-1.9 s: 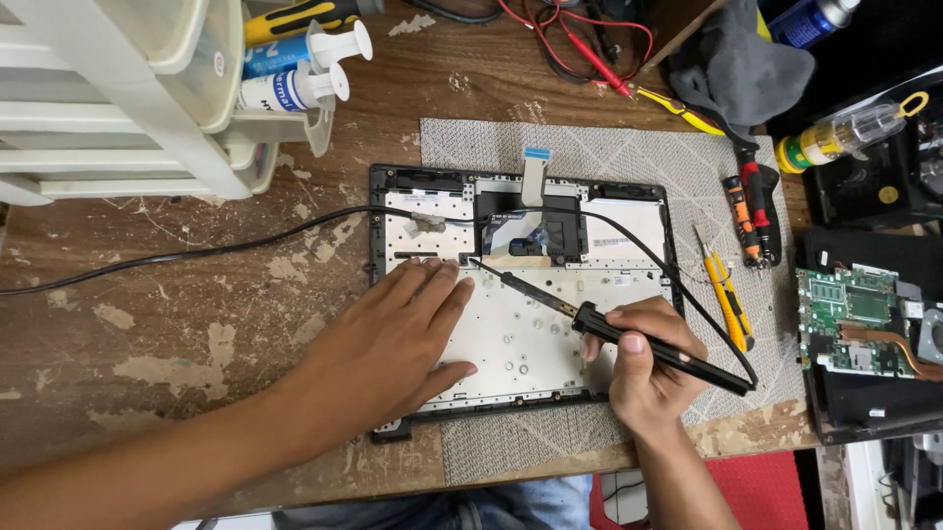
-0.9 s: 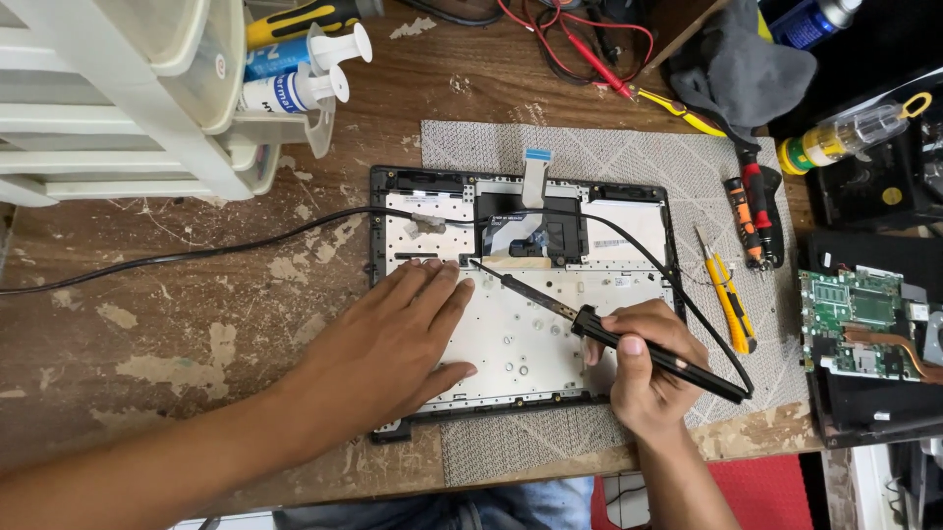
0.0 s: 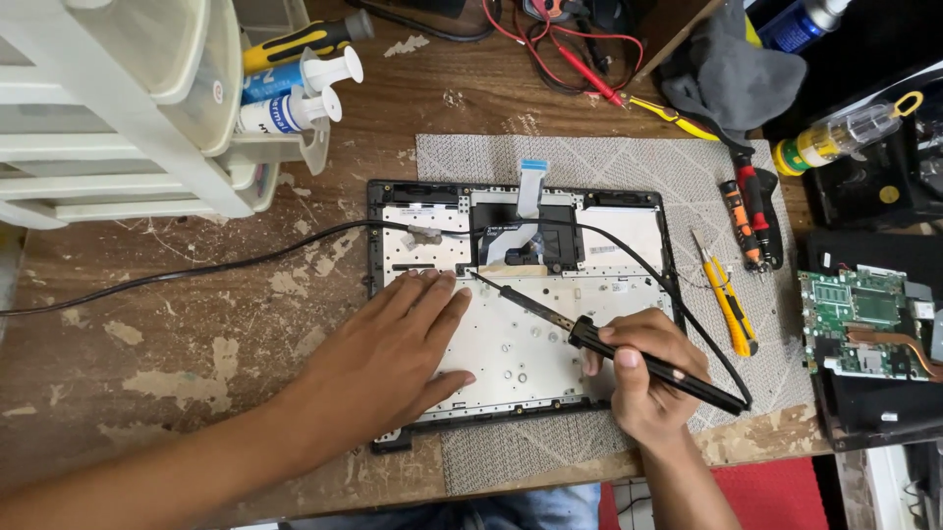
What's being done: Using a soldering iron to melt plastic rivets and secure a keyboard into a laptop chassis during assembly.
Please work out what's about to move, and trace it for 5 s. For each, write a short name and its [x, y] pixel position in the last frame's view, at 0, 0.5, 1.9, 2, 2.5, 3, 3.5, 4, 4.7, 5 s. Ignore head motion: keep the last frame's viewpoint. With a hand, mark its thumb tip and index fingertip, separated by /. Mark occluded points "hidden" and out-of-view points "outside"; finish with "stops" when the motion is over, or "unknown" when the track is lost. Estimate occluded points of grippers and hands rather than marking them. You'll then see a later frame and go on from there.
black soldering iron: [601, 340] [646, 349] [735, 158] [724, 181] [685, 200] [703, 203] [730, 207] [723, 216] [609, 323] [604, 322]
left hand: [471, 378]/[463, 295] [474, 384]/[465, 302] [468, 312]/[482, 253] [474, 300]/[487, 249] [555, 303]/[556, 280] [544, 319]/[566, 287] [556, 317]/[569, 280] [555, 320]/[572, 281] [558, 312]/[565, 289] [561, 314]/[565, 290]
right hand: [625, 352]/[611, 342] [687, 359]/[663, 350] [793, 89]/[741, 131] [769, 121]/[725, 156] [720, 153]/[679, 184] [746, 157]/[709, 189] [779, 162]/[735, 192] [772, 160]/[728, 190] [620, 286]/[597, 301] [612, 286]/[597, 307]

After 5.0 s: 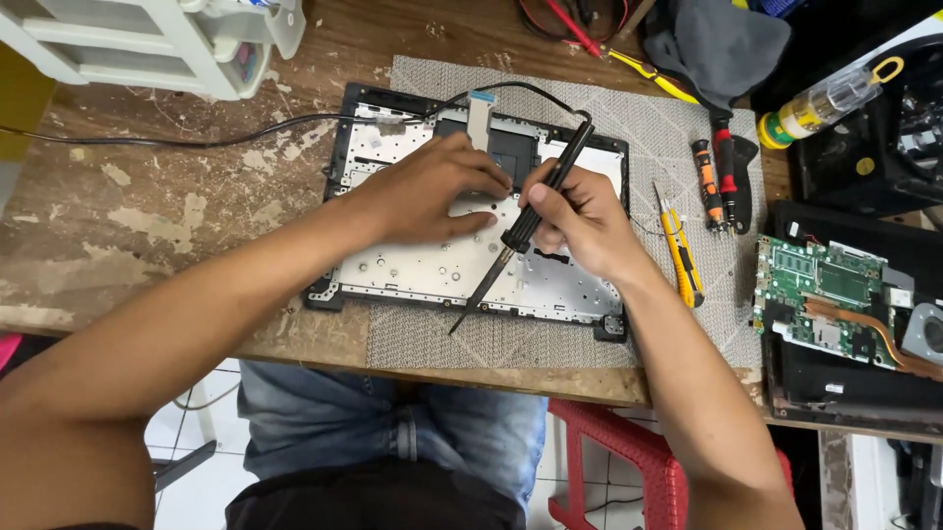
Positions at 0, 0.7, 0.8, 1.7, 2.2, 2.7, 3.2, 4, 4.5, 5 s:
black soldering iron: [525, 225] [535, 219] [559, 205] [641, 139] stops
left hand: [490, 219]/[501, 202] [489, 219]/[500, 202] [490, 219]/[502, 201] [488, 228]/[496, 216] [508, 253]/[499, 205] stops
right hand: [533, 190]/[520, 211] [547, 178]/[530, 198] [577, 157]/[559, 179] [681, 97]/[656, 119] [672, 100]/[652, 127] [673, 99]/[652, 126] [674, 102]/[654, 126] stops

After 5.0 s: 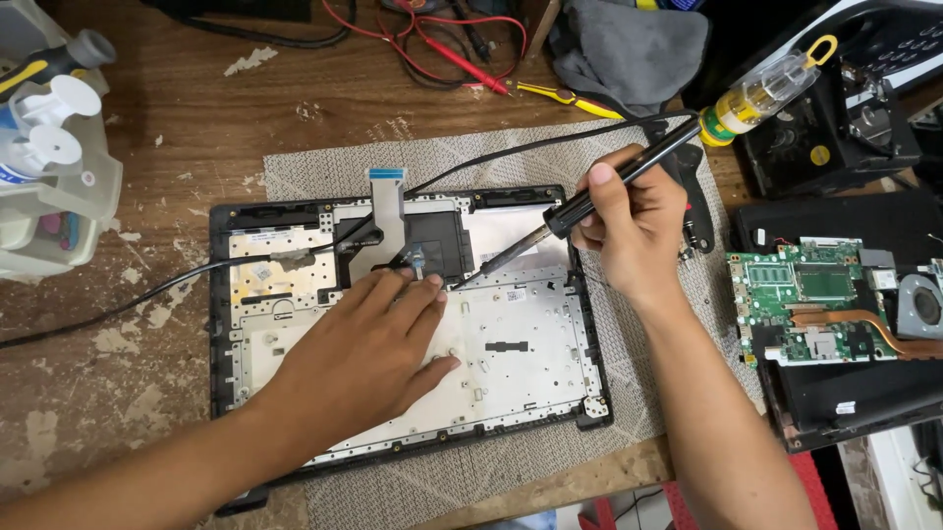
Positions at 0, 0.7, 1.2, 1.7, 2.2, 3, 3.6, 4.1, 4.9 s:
black soldering iron: [575, 211] [573, 208] [574, 211] [580, 210] [575, 211] [588, 211] [602, 197] [610, 178] [615, 172]
left hand: [454, 365]/[440, 295] [454, 365]/[438, 293] [454, 364]/[438, 291] [455, 365]/[440, 295] [456, 365]/[440, 292] [453, 364]/[444, 291] [454, 362]/[445, 292] [454, 363]/[460, 287] [540, 374]/[543, 300]
right hand: [599, 167]/[590, 192] [600, 165]/[587, 190] [600, 167]/[589, 191] [608, 165]/[596, 190] [600, 169]/[592, 193] [622, 157]/[604, 187] [631, 146]/[615, 177] [647, 118]/[616, 158] [647, 102]/[609, 145]

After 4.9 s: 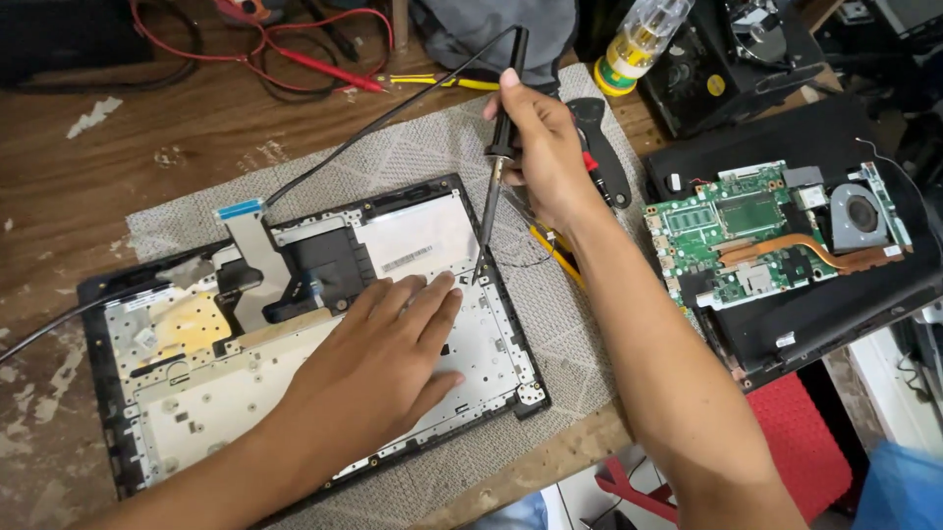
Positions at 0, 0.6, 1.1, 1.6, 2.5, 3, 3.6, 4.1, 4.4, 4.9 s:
black soldering iron: [500, 152] [486, 159] [485, 158] [484, 160] [480, 168] [470, 201] [465, 210] [457, 219] stops
laptop chassis with keyboard backplate: [312, 361] [280, 384] [280, 394] stops
left hand: [464, 377]/[455, 300] [454, 405]/[449, 326] [451, 400]/[444, 329] [456, 409]/[444, 331] [457, 409]/[447, 328] [454, 413]/[459, 363] [474, 444]/[465, 364] [495, 472]/[471, 370] [487, 500]/[469, 370] [488, 469]/[469, 375]
right hand: [508, 73]/[490, 124] [496, 85]/[479, 133] [494, 91]/[481, 135] [491, 92]/[477, 135] [483, 95]/[473, 144] [452, 135]/[450, 176] [447, 147]/[446, 188] [436, 160]/[438, 196] stops

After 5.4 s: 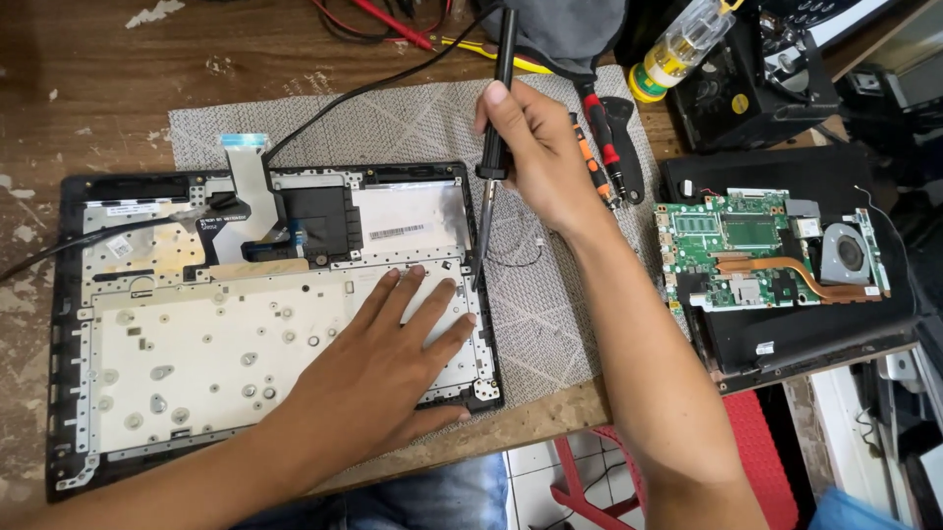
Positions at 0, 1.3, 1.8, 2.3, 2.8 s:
black soldering iron: [494, 156] [507, 146] [500, 154] [485, 164] [475, 170]
laptop chassis with keyboard backplate: [273, 321] [276, 316] [249, 306] stops
left hand: [471, 412]/[468, 321] [466, 410]/[463, 320] [448, 362]/[440, 318] [440, 358]/[454, 313] [403, 363]/[434, 343]
right hand: [493, 91]/[479, 132] [521, 71]/[492, 119] [509, 76]/[487, 124] [481, 101]/[464, 143] [474, 109]/[457, 151]

